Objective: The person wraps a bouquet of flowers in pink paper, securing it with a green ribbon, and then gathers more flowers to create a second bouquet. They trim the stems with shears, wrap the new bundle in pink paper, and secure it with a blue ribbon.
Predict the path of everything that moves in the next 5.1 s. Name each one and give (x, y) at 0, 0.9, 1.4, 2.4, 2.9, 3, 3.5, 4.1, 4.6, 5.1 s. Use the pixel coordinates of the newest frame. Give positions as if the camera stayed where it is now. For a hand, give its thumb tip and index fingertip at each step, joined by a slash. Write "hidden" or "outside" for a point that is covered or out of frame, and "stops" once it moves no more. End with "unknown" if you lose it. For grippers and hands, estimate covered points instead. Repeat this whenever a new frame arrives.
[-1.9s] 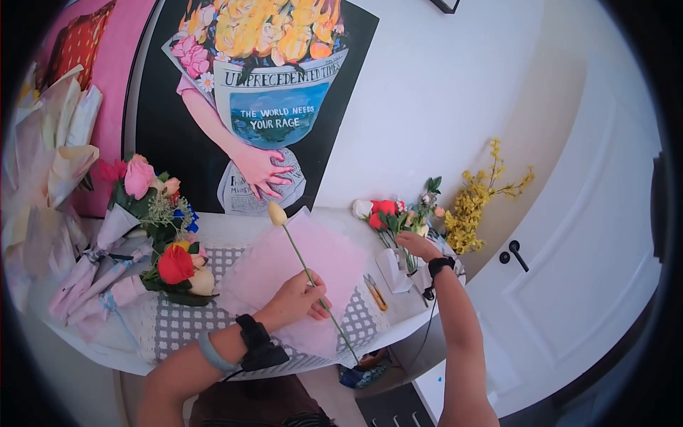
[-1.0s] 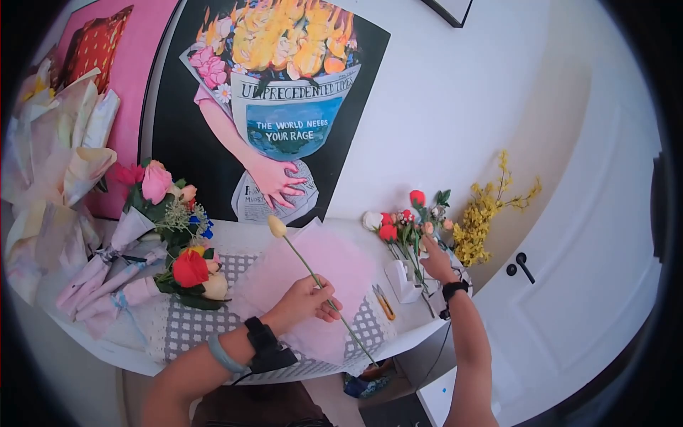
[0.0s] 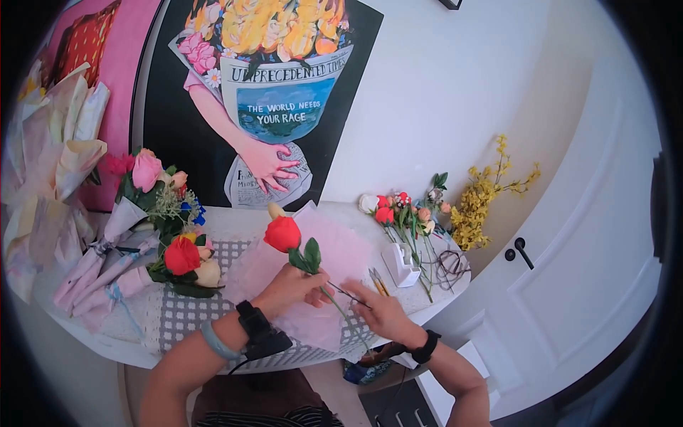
bunch of mixed flowers with a yellow tulip: (299, 256) (275, 238) (273, 236) (295, 234) (292, 235) (286, 232) (295, 239) stops
yellow-handled shears: (379, 283) (399, 283) (376, 289) (294, 238) (337, 227) (364, 245) (376, 279) stops
large red rose with leaves: (284, 236) (255, 220) (252, 217) (277, 213) (274, 211) (267, 209) (279, 215) (284, 217) hidden hidden
peach rose: (425, 215) (425, 215) (425, 215) (425, 215) (425, 215) (425, 215) (425, 215) (447, 195) (302, 195) hidden
left hand: (326, 276)/(325, 279) (302, 252)/(304, 257) (296, 248)/(299, 255) (314, 254)/(321, 255) (315, 255)/(321, 260) (309, 250)/(314, 257) (316, 259)/(318, 269) (317, 258)/(321, 273) (318, 258)/(328, 260) (318, 258)/(321, 266)
right hand: (360, 310)/(349, 283) (399, 291)/(398, 281) (387, 301)/(384, 289) (327, 251)/(321, 224) (346, 238)/(345, 229) (364, 252)/(369, 249) (420, 244)/(419, 244) (451, 236)/(450, 237) (354, 302)/(349, 287) (354, 299)/(348, 287)

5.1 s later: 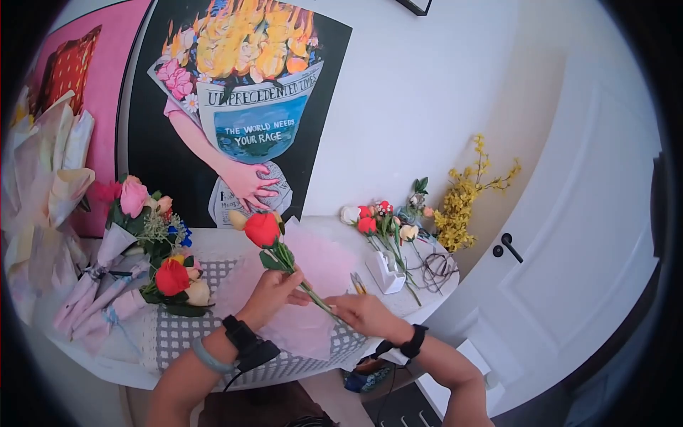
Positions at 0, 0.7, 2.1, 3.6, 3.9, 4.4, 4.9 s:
bunch of mixed flowers with a yellow tulip: (277, 254) (260, 245) (275, 256) (269, 252) stops
yellow-handled shears: (359, 285) (357, 285) (291, 241) (362, 279) (359, 284) stops
cream rose: (409, 232) (409, 232) (409, 232) (409, 232) (409, 232) (409, 232) (296, 188)
left hand: (300, 271)/(304, 279) (285, 258)/(288, 265) (305, 276)/(310, 274) (296, 265)/(298, 269) stops
right hand: (339, 308)/(332, 297) (361, 292)/(366, 282) (308, 253)/(305, 225) (357, 286)/(370, 284) (387, 265)/(392, 264) (437, 277)/(438, 275) (364, 296)/(363, 293)

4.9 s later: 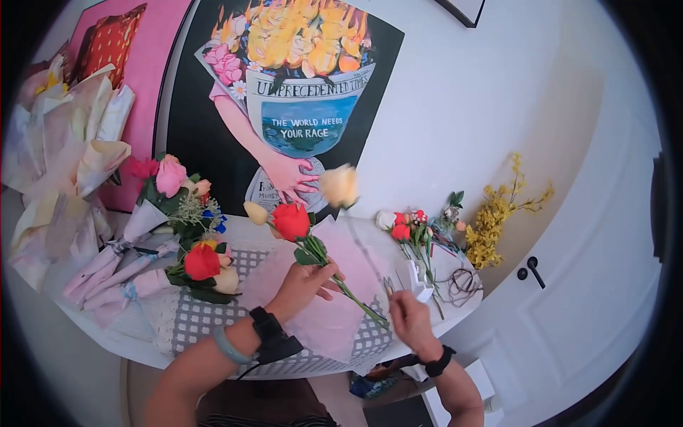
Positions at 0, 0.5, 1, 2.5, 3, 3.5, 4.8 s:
bunch of mixed flowers with a yellow tulip: (311, 247) (312, 247) (306, 242) (287, 236) (298, 238) (308, 241) (305, 242)
yellow-handled shears: (388, 288) (388, 288) (388, 288) (377, 301) (368, 280) (395, 293) (390, 300)
cream rose: (339, 187) (319, 204) (306, 205) hidden hidden hidden hidden
left hand: (333, 266)/(337, 271) (336, 269)/(343, 256) (331, 262)/(333, 264) (316, 249)/(314, 247) (325, 259)/(325, 256) (332, 265)/(331, 264) (333, 264)/(332, 265)
right hand: (395, 303)/(394, 300) (376, 314)/(375, 309) (390, 299)/(390, 294) (383, 307)/(384, 294) (372, 291)/(373, 277) (396, 302)/(401, 293) (455, 262)/(457, 263)

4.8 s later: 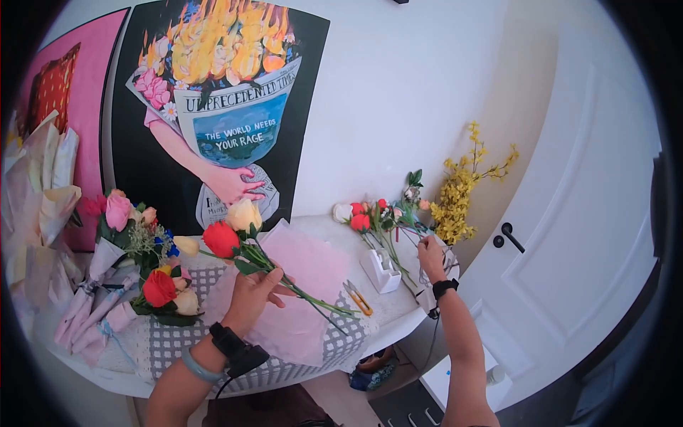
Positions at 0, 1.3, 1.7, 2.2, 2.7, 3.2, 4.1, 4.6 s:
peach-pink tulip with long leaves: hidden (363, 222) (346, 149) (287, 235) (263, 242) (254, 250) hidden hidden
right hand: (421, 243)/(424, 244) (387, 221)/(383, 215) (378, 228)/(367, 230) (320, 307)/(313, 289) (317, 312)/(307, 290) (327, 316)/(308, 296) (332, 315)/(320, 294) (360, 293)/(365, 274)

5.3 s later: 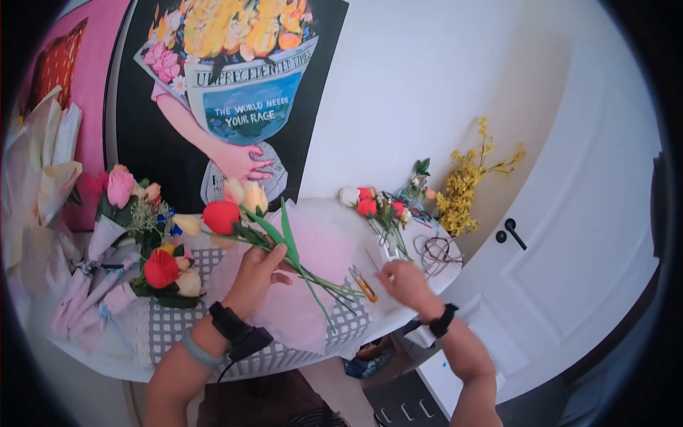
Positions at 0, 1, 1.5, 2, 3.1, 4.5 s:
yellow-handled shears: (364, 285) (357, 304) (287, 254) (372, 216) (374, 279) (374, 279)
small red rose: (366, 194) (366, 194) (366, 194) (366, 194) (399, 184) (394, 202)
sprig of small pale rosebuds: hidden hidden hidden hidden (400, 217) (401, 172)
right hand: (378, 277)/(386, 277) (363, 314)/(358, 301) (308, 265)/(299, 236) (381, 228)/(378, 215) (436, 226)/(430, 227) (411, 219)/(412, 219)

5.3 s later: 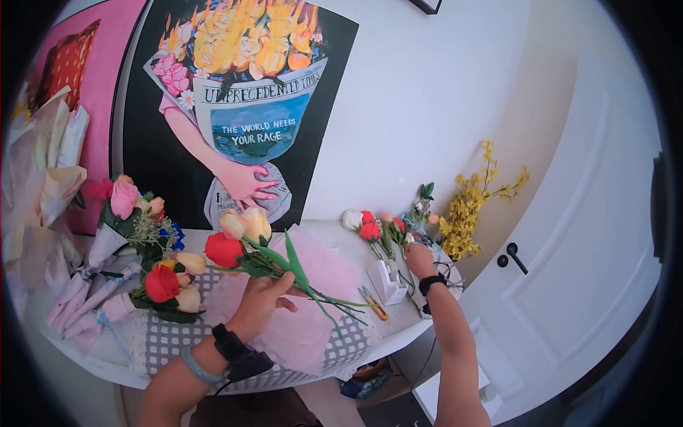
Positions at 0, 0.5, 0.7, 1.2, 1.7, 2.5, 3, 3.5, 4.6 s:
bunch of mixed flowers with a yellow tulip: (261, 259) (261, 259) (261, 260) (259, 256) (264, 256) (250, 250) stops
yellow-handled shears: (375, 304) (375, 304) (375, 304) (375, 304) (375, 304) (375, 304) (369, 292) (351, 325) (373, 304)
white lily of the valley sprig: (391, 233) (399, 227) (414, 207) (257, 260) (261, 245) hidden hidden hidden hidden
left hand: (290, 274)/(298, 278) (291, 274)/(301, 280) (290, 274)/(300, 280) (292, 275)/(298, 276) (293, 278)/(300, 281) (277, 266)/(284, 274) stops
right hand: (406, 255)/(408, 254) (403, 250)/(404, 252) (413, 234)/(413, 237) (320, 284)/(318, 283) (300, 288)/(302, 281) (372, 270)/(371, 261) (372, 299)/(372, 291) (357, 338)/(351, 323) (419, 298)/(419, 296)

